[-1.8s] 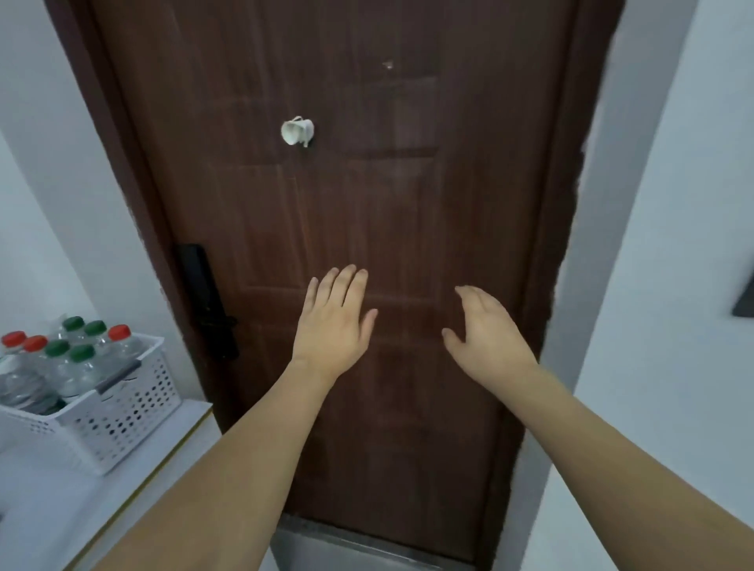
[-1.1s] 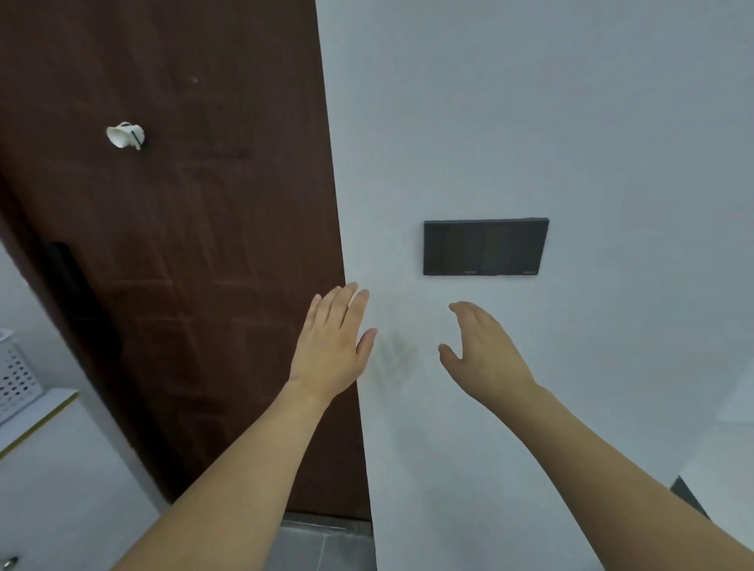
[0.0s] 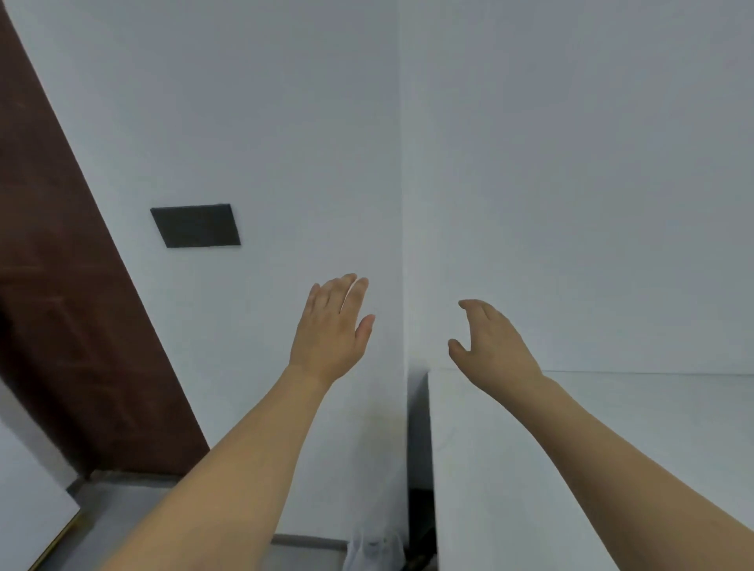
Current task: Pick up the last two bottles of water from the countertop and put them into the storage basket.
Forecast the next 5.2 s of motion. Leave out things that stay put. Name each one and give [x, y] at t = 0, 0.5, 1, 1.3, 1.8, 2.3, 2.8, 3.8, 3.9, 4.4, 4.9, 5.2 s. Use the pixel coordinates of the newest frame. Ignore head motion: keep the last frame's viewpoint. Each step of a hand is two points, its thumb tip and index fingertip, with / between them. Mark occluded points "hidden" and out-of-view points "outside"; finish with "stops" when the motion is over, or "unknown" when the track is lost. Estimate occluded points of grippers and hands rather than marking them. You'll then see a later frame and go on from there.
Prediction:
left hand: [366, 317]/[357, 284] [498, 330]/[482, 292] [681, 338]/[656, 297] outside/[728, 309] outside outside outside outside outside outside outside outside
right hand: [454, 339]/[463, 302] [596, 349]/[594, 309] outside outside outside outside outside outside outside outside outside outside

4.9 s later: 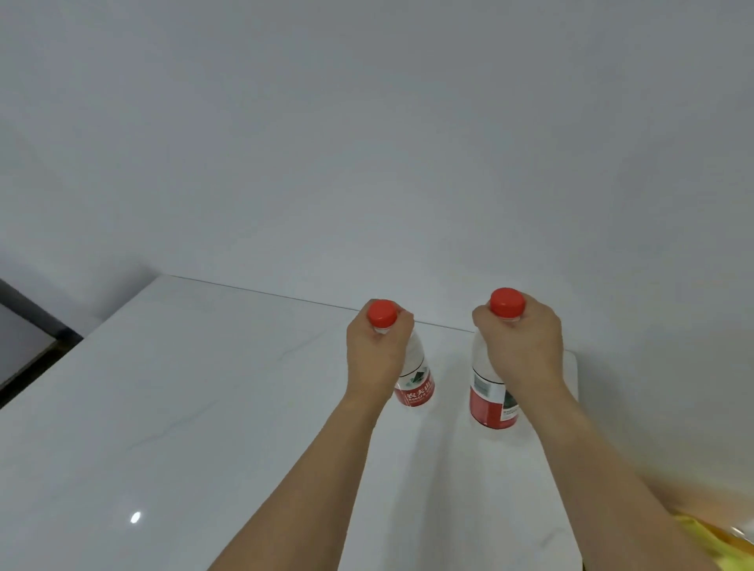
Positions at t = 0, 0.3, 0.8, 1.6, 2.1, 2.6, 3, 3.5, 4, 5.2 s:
red-capped water bottle: [403, 359] [272, 366] outside outside outside outside outside outside outside outside
red-capped water bottle: [497, 364] [408, 365] outside outside outside outside outside outside outside outside
left hand: [407, 317]/[405, 320] [221, 303]/[232, 311] outside outside outside outside outside outside outside outside
right hand: [484, 312]/[494, 323] [363, 279]/[378, 289] outside outside outside outside outside outside outside outside

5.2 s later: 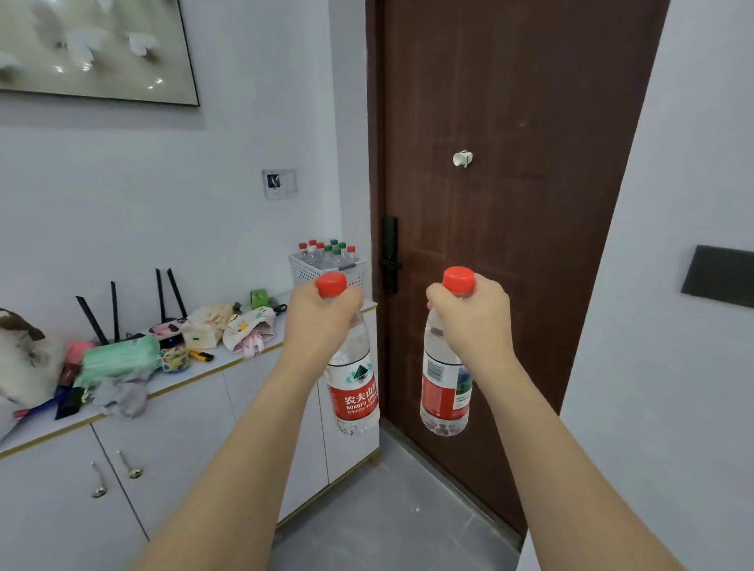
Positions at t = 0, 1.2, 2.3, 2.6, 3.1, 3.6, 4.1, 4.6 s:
red-capped water bottle: [349, 358] [321, 255] [306, 237] [310, 247] [314, 261] stops
red-capped water bottle: [449, 354] [368, 247] [321, 243] [320, 247] [324, 257] [322, 257] [323, 266] [323, 265]
left hand: [354, 294]/[351, 301] [320, 224]/[321, 226] [306, 217]/[305, 222] [318, 229]/[315, 234] [310, 251]/[314, 246] [316, 253]/[317, 249] stops
right hand: [436, 285]/[439, 302] [366, 220]/[368, 227] [323, 227]/[325, 226] [318, 230]/[323, 234] [320, 244]/[328, 243] [319, 247]/[324, 249] [317, 259]/[322, 259] [319, 256]/[324, 259]

